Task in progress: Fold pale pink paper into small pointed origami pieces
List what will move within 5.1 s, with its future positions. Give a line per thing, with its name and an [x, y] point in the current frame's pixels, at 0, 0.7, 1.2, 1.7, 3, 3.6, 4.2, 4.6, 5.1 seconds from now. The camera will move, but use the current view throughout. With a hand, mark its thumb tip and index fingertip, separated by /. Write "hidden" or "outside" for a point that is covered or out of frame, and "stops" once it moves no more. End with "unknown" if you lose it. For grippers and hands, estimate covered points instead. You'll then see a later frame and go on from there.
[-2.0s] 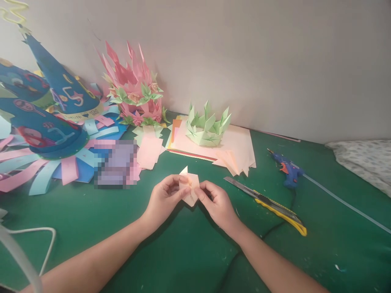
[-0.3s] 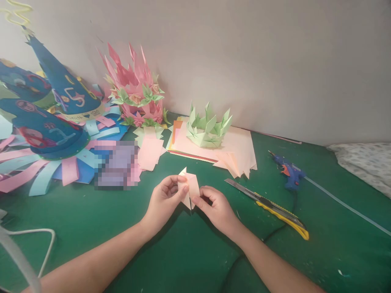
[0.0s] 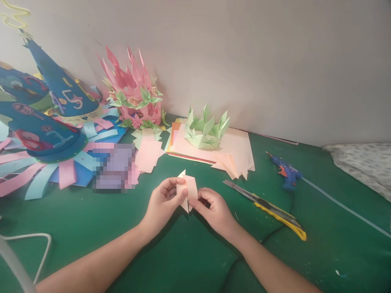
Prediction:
pale pink folded paper: [188, 191] [187, 190] [187, 189] [188, 189] [195, 199] [197, 203] [201, 209] [194, 199] [194, 195]
left hand: [187, 189]/[184, 184] [185, 188]/[182, 184] [186, 189]/[182, 187] [186, 189]/[187, 187] [191, 203]/[189, 210] [193, 206]/[201, 202] [197, 213]/[205, 208] [193, 201]/[197, 193] [192, 198]/[195, 188]
right hand: [190, 199]/[197, 209] [190, 200]/[192, 214] [190, 201]/[194, 214] [191, 201]/[200, 214] [202, 190]/[207, 203] [204, 189]/[206, 199] [214, 184]/[213, 195] [203, 189]/[204, 206] [207, 185]/[200, 206]

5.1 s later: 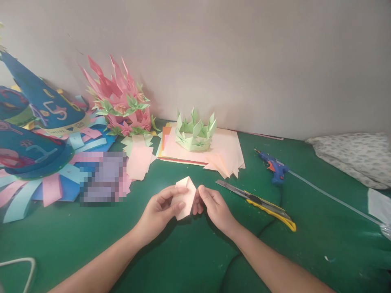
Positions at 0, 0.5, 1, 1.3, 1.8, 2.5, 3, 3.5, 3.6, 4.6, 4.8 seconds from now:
pale pink folded paper: [186, 198] [183, 190] [184, 191] [185, 193] [189, 201] stops
left hand: [184, 202]/[187, 191] [185, 203]/[186, 185] [186, 206]/[188, 184] [185, 208]/[190, 188] [188, 216]/[192, 187] [173, 199]/[179, 205] [169, 209]/[182, 212] [180, 205]/[182, 209] [180, 205]/[182, 208] [183, 208]/[187, 210] [186, 213]/[185, 212]
right hand: [198, 187]/[193, 208] [188, 199]/[193, 213] [187, 202]/[192, 212] [186, 202]/[192, 212] [189, 200]/[190, 209] [196, 200]/[190, 200] [205, 198]/[198, 210] [203, 204]/[198, 209] [201, 202]/[197, 206] [201, 200]/[195, 206] [203, 198]/[198, 203]

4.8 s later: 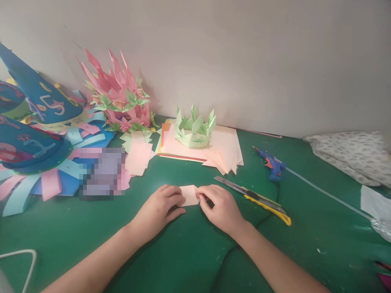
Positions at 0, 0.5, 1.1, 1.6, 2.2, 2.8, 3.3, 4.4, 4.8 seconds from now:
left hand: [185, 208]/[184, 207] [184, 205]/[185, 206] [182, 199]/[184, 203] [180, 195]/[179, 201] [179, 193]/[178, 200] [178, 194]/[181, 200] [178, 200]/[179, 202] [177, 196]/[176, 202] [177, 198]/[181, 203]
right hand: [202, 194]/[197, 198] [205, 194]/[193, 197] [196, 199]/[190, 202] [198, 194]/[197, 200] stops

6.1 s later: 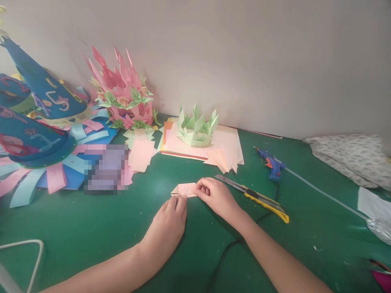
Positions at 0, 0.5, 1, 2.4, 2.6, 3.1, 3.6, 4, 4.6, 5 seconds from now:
left hand: [175, 214]/[186, 200] [173, 212]/[184, 202] [174, 212]/[186, 202] [182, 189]/[182, 194] [183, 189]/[184, 193] [183, 190]/[182, 193] [182, 190]/[182, 194] [182, 189]/[180, 194] [183, 190]/[180, 196] [183, 193]/[180, 201]
right hand: [197, 191]/[198, 193] [198, 190]/[199, 194] [194, 191]/[197, 193] [195, 185]/[189, 184] [195, 185]/[190, 185] [195, 188]/[192, 191] [194, 188]/[189, 187] [194, 192]/[191, 193] stops

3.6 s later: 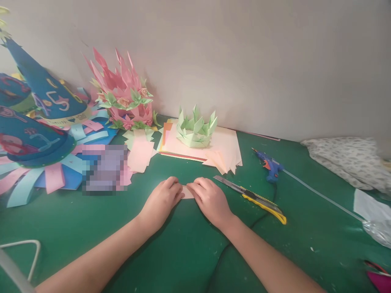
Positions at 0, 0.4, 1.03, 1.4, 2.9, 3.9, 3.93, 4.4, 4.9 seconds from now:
left hand: [181, 190]/[180, 195] [181, 189]/[179, 194] [182, 190]/[179, 196] [182, 193]/[178, 201] [180, 194]/[180, 203] [180, 193]/[180, 198] [180, 193]/[180, 198] [180, 194]/[177, 198] [183, 189]/[186, 190]
right hand: [193, 188]/[188, 187] [193, 192]/[190, 193] [193, 193]/[189, 193] [193, 195]/[190, 196] [197, 194]/[189, 195] [196, 195]/[188, 194] [195, 196]/[187, 195] [192, 197]/[188, 196] [193, 192]/[188, 184]

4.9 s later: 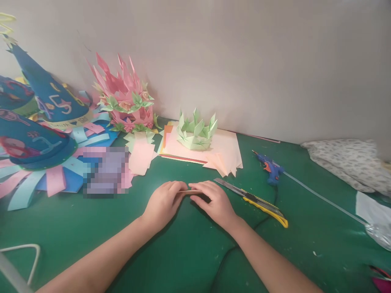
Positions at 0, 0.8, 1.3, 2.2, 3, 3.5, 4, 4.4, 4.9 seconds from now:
pale pink folded paper: [189, 192] [196, 190] [197, 191] [199, 193] [195, 188] [195, 188] [196, 189] [192, 189] [187, 188]
left hand: [183, 192]/[187, 193] [195, 186]/[192, 195] [196, 186]/[193, 196] [196, 192]/[196, 199] [193, 188]/[194, 191] [194, 188]/[193, 192] [193, 189]/[193, 191] [195, 190]/[195, 188] [191, 186]/[190, 183]
right hand: [194, 195]/[189, 188] [198, 190]/[196, 184] [198, 191]/[195, 189] [196, 193]/[197, 193] [200, 193]/[201, 194] [201, 194]/[197, 194] [200, 194]/[197, 198] [198, 195]/[194, 197] [197, 195]/[193, 189]

